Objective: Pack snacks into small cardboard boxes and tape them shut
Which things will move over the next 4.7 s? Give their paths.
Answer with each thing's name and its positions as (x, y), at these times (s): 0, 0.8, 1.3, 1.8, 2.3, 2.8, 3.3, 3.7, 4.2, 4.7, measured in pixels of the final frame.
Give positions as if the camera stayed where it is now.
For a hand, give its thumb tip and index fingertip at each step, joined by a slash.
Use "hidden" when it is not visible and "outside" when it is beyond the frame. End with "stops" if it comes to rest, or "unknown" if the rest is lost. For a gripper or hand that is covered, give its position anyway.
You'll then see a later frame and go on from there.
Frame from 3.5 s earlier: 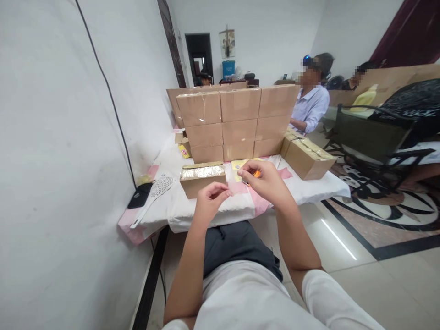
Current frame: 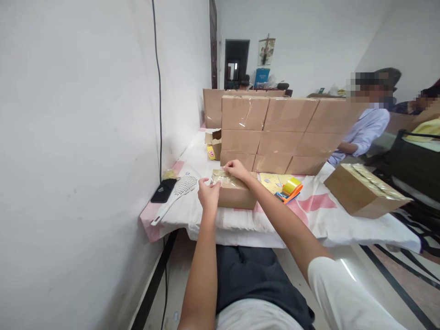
left hand: (219, 181)/(210, 179) (218, 183)/(212, 177) (220, 183)/(212, 179) (220, 183)/(211, 178) (230, 188)/(229, 184) (230, 192)/(228, 186) (230, 192)/(228, 186) (230, 192)/(228, 186) (230, 193)/(229, 187) (228, 201)/(228, 193)
right hand: (222, 169)/(225, 173) (224, 169)/(223, 172) (225, 170)/(224, 172) (224, 170)/(225, 170) (222, 171)/(226, 170) (220, 171)/(223, 175) (219, 180)/(223, 174) (220, 179)/(224, 176) (222, 176)/(224, 176) (245, 195)/(245, 175)

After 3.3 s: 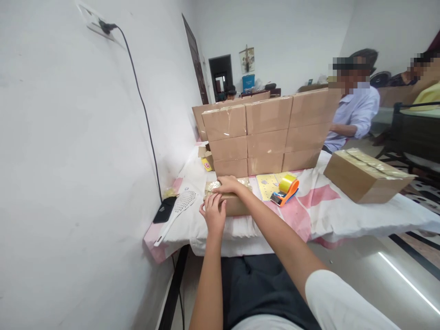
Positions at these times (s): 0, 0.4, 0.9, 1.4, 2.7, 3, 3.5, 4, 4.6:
small taped cardboard box: (229, 198) (228, 197) (227, 198) (227, 199) outside (411, 205) (387, 190) (357, 170) (343, 160)
small taped cardboard box: (366, 177) (366, 177) (366, 177) (366, 177) (366, 177) (349, 166) (337, 158) hidden hidden
left hand: (223, 201)/(221, 195) (223, 201)/(221, 195) (223, 201)/(222, 196) (222, 210)/(221, 202) (225, 217)/(222, 212) (226, 217)/(225, 213) (226, 217)/(224, 214) (233, 221)/(232, 213) (233, 222)/(232, 212)
right hand: (212, 191)/(217, 184) (213, 189)/(217, 185) (214, 186)/(218, 186) (236, 201)/(234, 181) outside (434, 224)/outside (399, 204)/(439, 195) (365, 183)/(397, 174) (341, 167)/(367, 158)

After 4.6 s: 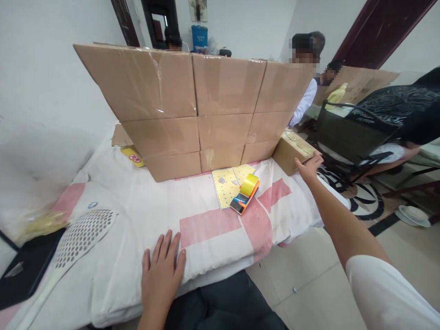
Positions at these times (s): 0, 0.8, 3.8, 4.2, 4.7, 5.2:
small cardboard box with loose flaps: (124, 137) (124, 137) (161, 248) (170, 235) (171, 232) (168, 238)
yellow snack box: (133, 157) (133, 157) hidden hidden hidden (48, 240)
left hand: (181, 252)/(180, 234) (181, 252)/(179, 234) (125, 250)/(128, 231) (113, 216)/(131, 205) (136, 249)/(125, 226) (63, 251)/(37, 250)
right hand: (294, 160)/(313, 152) (297, 180)/(301, 174) (194, 240)/(183, 207) (201, 232)/(196, 201) (208, 229)/(196, 203) (206, 234)/(194, 208)

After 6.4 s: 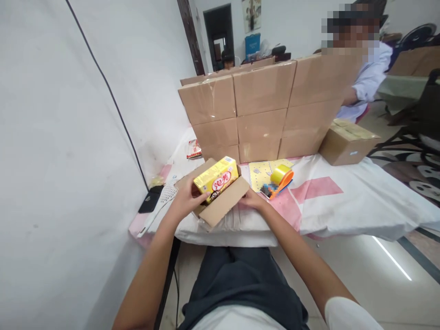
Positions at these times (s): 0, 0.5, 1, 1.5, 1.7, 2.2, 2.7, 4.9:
small cardboard box with loose flaps: (217, 197) (209, 198) (205, 197) (205, 200) (202, 201) (203, 208) (207, 212) (221, 188)
yellow snack box: (216, 179) (208, 194) (206, 198) (206, 198) (206, 198) (206, 198) (206, 198) hidden
left hand: (208, 194)/(203, 182) (199, 197)/(199, 188) (194, 232)/(192, 208) (194, 224)/(198, 221) (199, 223)/(197, 222) (193, 224)/(196, 216) (180, 225)/(186, 214) (224, 196)/(224, 181)
right hand: (234, 201)/(230, 188) (233, 198)/(229, 182) (239, 179)/(229, 178) (235, 185)/(229, 179) (233, 185)/(229, 179) (238, 196)/(234, 190) (250, 207)/(240, 198) (275, 178)/(274, 177)

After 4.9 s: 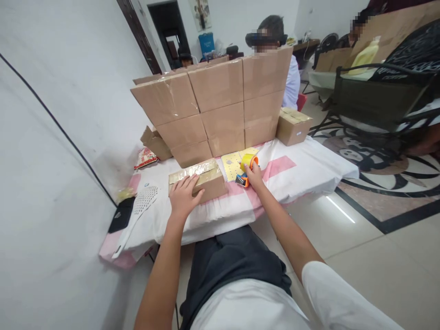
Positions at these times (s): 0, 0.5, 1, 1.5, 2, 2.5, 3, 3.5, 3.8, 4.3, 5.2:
orange tape dispenser with yellow roll: (247, 170) (247, 171) (246, 171) (244, 174) (244, 174) (245, 175) (245, 175) stops
left hand: (201, 190)/(198, 176) (214, 173)/(206, 178) (220, 176)/(222, 174) (245, 178)/(246, 181) (244, 179)/(245, 179) (248, 185)/(247, 183) (246, 192)/(246, 189) (247, 202)/(246, 199) (245, 206)/(244, 202) (245, 206)/(244, 202) (245, 207)/(244, 207)
right hand: (244, 164)/(244, 163) (247, 163)/(245, 162) (242, 167)/(243, 165) (242, 167)/(242, 168) (248, 162)/(248, 171) (251, 162)/(250, 172) (252, 162)/(250, 171) (253, 162)/(250, 171) (252, 163)/(248, 171) (243, 166)/(243, 168) (243, 166)/(241, 168)

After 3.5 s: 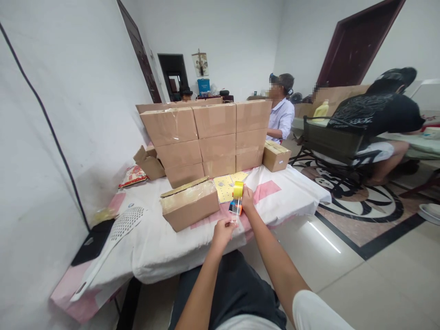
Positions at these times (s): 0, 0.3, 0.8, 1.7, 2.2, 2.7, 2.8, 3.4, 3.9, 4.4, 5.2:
orange tape dispenser with yellow roll: (237, 197) (237, 197) (238, 199) (236, 200) (238, 197) (238, 196) (238, 196) (238, 196) (238, 198) (252, 187) (234, 188)
strip of clear tape: (235, 216) (234, 219) (234, 220) (233, 219) (233, 216) (232, 218) (232, 218) (232, 218) (233, 220) (219, 227) (209, 209)
left hand: (239, 224)/(238, 221) (236, 228)/(235, 224) (237, 229)/(236, 224) (237, 229)/(236, 229) (241, 229)/(234, 225) (230, 222)/(231, 226) (229, 223)/(230, 227) (230, 224)/(233, 228) (233, 225)/(234, 226) (217, 219)/(218, 223) (204, 216)/(208, 217)
right hand: (244, 184)/(242, 193) (243, 185)/(240, 193) (235, 188)/(235, 190) (235, 188)/(233, 190) (238, 185)/(236, 187) (238, 184)/(237, 187) (238, 185)/(236, 187) (238, 184)/(237, 187) (240, 184)/(237, 187) (255, 173)/(250, 178) (226, 197)/(227, 193)

